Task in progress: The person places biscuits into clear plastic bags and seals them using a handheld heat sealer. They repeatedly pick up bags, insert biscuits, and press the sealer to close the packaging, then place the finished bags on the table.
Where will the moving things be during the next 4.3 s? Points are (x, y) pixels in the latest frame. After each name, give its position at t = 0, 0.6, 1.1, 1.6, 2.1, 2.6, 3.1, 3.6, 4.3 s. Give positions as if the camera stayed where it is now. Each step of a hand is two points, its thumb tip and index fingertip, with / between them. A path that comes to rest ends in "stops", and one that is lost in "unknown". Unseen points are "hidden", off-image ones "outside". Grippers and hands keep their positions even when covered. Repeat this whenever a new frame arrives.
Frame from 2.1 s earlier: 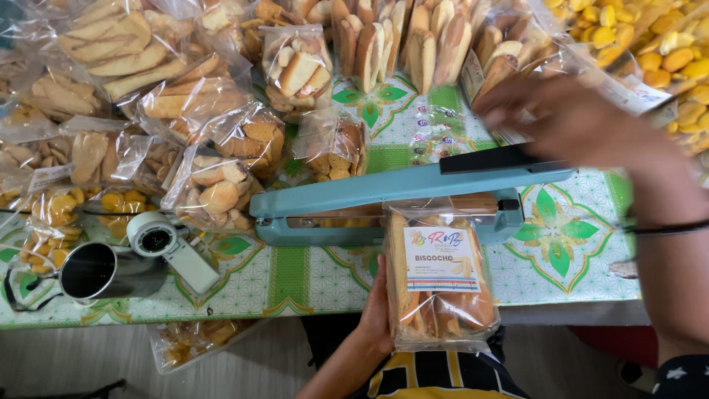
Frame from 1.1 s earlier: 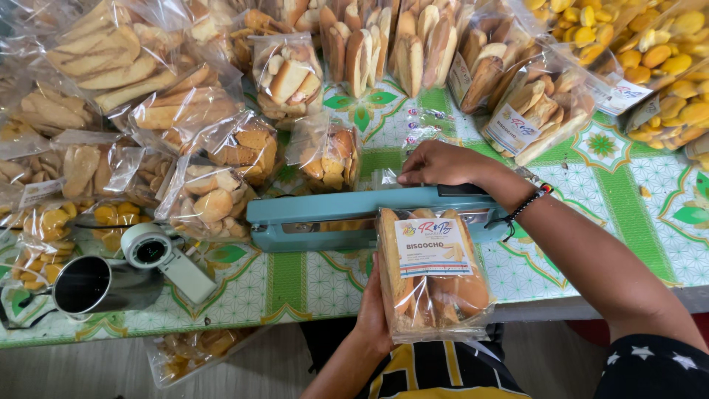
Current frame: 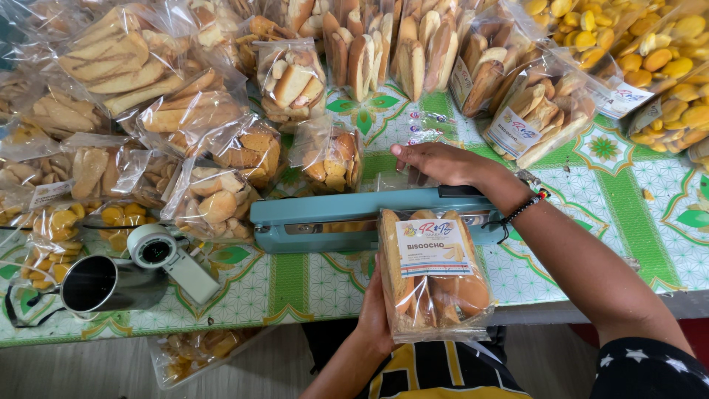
clear bag of long biscocho biscuits: (434, 273) (434, 273) (434, 274) (435, 274) (439, 310) (426, 278) (431, 283) (431, 285) (436, 280)
left hand: (377, 258)/(419, 253) (377, 257)/(420, 250) (377, 258)/(418, 252) (377, 257)/(420, 254) (378, 277)/(418, 270) (398, 295)/(384, 237) (408, 273)/(404, 271) (419, 276)/(407, 236) (442, 281)/(391, 208)
right hand: (396, 148)/(403, 174) (394, 152)/(404, 175) (393, 157)/(404, 175) (392, 160)/(405, 174) (449, 226)/(433, 210) (438, 274)/(430, 262) (460, 277)/(454, 267) (462, 267)/(462, 250) (438, 272)/(443, 270)

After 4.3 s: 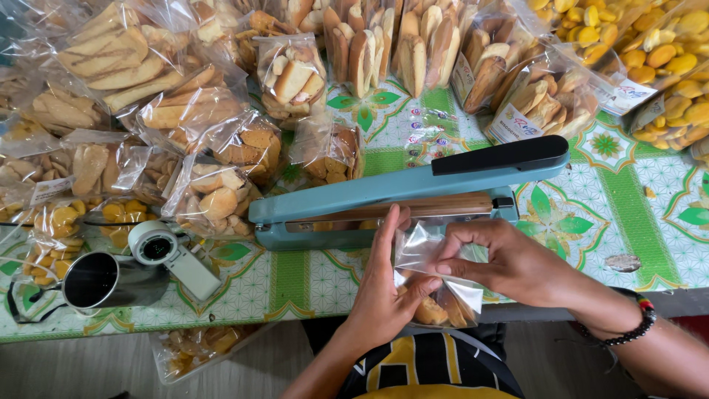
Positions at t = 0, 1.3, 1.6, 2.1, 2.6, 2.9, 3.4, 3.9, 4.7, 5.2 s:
clear bag of long biscocho biscuits: (436, 282) (135, 40) (178, 37) (220, 50) (224, 62) stops
clear bag of long biscocho biscuits: (427, 49) (427, 49) (427, 49) (424, 90) hidden (424, 310) (426, 278) (424, 277) (431, 293) (436, 298)
left hand: (442, 282)/(393, 208) outside (271, 111)/(253, 79) (287, 97)/(243, 38) (373, 240)/(389, 128) (408, 369)/(404, 257) (412, 320)/(367, 235) (412, 319)/(380, 231) (425, 318)/(401, 285) (413, 302)/(398, 292)
right hand: (439, 273)/(444, 271) (679, 98)/(684, 73) outside unknown

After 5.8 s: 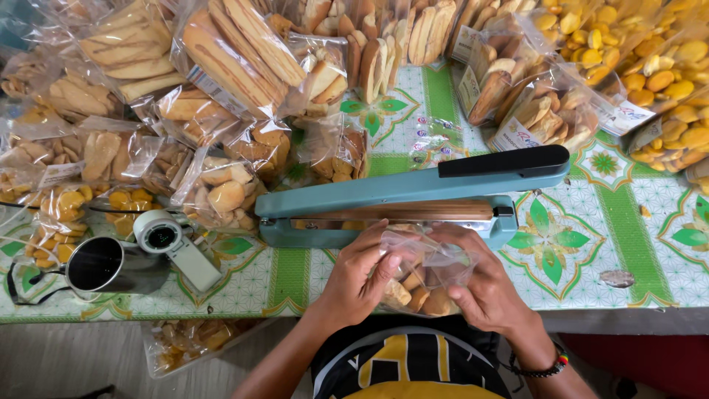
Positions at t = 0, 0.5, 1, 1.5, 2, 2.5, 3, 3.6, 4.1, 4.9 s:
clear bag of long biscocho biscuits: (423, 277) (429, 305) (437, 278) (436, 278) (434, 278) (435, 281) (428, 289) (434, 308) (437, 276) (426, 283)
left hand: (399, 257)/(411, 258) (409, 300)/(420, 299) (419, 283)/(414, 271) (424, 267)/(426, 258) (426, 265)/(428, 257) (425, 267)/(397, 233) (402, 293)/(395, 243) (380, 269)/(432, 269) (376, 243)/(430, 242) (369, 250)/(423, 246)
right hand: (446, 290)/(430, 268) (475, 313)/(458, 292) (458, 279)/(455, 266) (456, 266)/(452, 257) (451, 265)/(485, 251) (444, 266)/(480, 235) (449, 297)/(437, 276) (433, 238)/(430, 230) (437, 211)/(422, 197) (469, 141)/(464, 137)

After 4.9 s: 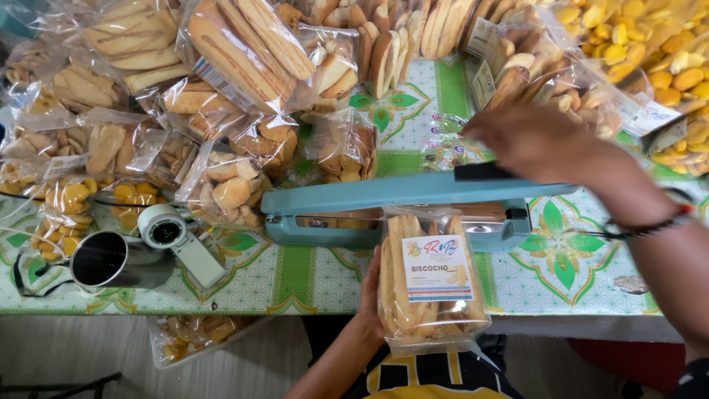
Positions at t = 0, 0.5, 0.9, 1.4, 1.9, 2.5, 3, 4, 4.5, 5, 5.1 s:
clear bag of long biscocho biscuits: (432, 283) (425, 281) (428, 278) (428, 280) (428, 278) (427, 278) (425, 277) (427, 276) (427, 280) (432, 310) (428, 301)
left hand: (374, 248)/(429, 245) (370, 248)/(420, 242) (373, 243)/(423, 238) (373, 245)/(423, 239) (373, 244)/(423, 239) (372, 246)/(423, 239) (373, 245)/(423, 239) (375, 243)/(426, 238) (377, 251)/(427, 245) (393, 303)/(418, 248) (399, 305)/(409, 233)
right hand: (483, 138)/(476, 134) (417, 188)/(422, 191) (418, 182)/(422, 186) (415, 183)/(423, 180) (416, 185)/(422, 177) (414, 187)/(421, 176) (415, 187)/(421, 177) (416, 184)/(421, 173) (422, 130)/(427, 122) (453, 265)/(443, 251) (457, 272)/(449, 260)

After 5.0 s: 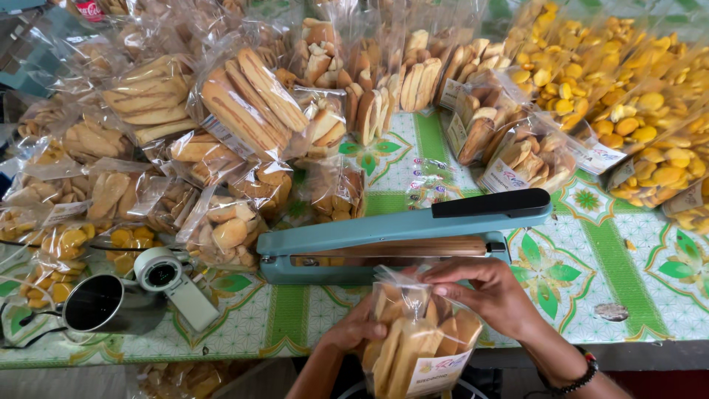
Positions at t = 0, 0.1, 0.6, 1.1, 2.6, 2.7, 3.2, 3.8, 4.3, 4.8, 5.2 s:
clear bag of long biscocho biscuits: (421, 338) (416, 329) (422, 318) (421, 328) (429, 330) (430, 331) (660, 233) (389, 154) stops
clear bag of long biscocho biscuits: (371, 104) (371, 104) (371, 104) (371, 104) (371, 104) (371, 104) (371, 104) (371, 104) (365, 81) (404, 58) (412, 300)
left hand: (382, 330)/(405, 277) (387, 330)/(396, 263) (398, 315)/(401, 308) (422, 331)/(397, 272) (438, 344)/(403, 260) (433, 353)/(405, 262) (367, 304)/(361, 272) (366, 308)/(365, 284) (376, 310)/(376, 290) (364, 305)/(361, 279) (363, 382)/(304, 262)
right hand: (436, 290)/(426, 277) (440, 297)/(432, 286) (434, 320)/(428, 308) (447, 295)/(446, 276) (444, 329)/(442, 316) (470, 339)/(463, 327) (622, 162)/(620, 158) (426, 72)/(422, 40) (394, 53)/(391, 42) (368, 128)/(368, 120) (334, 176)/(351, 179)

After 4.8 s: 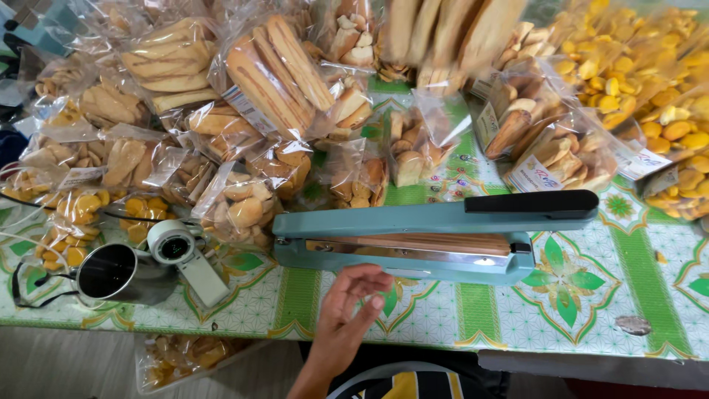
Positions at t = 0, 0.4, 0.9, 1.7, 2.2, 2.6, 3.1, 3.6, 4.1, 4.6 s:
clear bag of long biscocho biscuits: (449, 33) (449, 310) (384, 300) (437, 303) (444, 316) (446, 312) (438, 298) (439, 304) stops
left hand: (380, 298)/(378, 271) (383, 385)/(322, 254) (379, 343)/(365, 271) (355, 333)/(369, 268) (362, 307)/(391, 268) (371, 296)/(397, 260) (357, 290)/(386, 254) (359, 270)/(414, 276) (361, 272)/(416, 281) (362, 280)/(412, 281)
right hand: (397, 111)/(395, 102) (364, 168)/(379, 169) (463, 361)/(408, 295) (470, 252)/(467, 270) (484, 303)/(450, 269) (468, 301)/(447, 272) (481, 262)/(469, 255) (492, 344)/(455, 288) (482, 327)/(453, 301) (547, 363)/(489, 294)

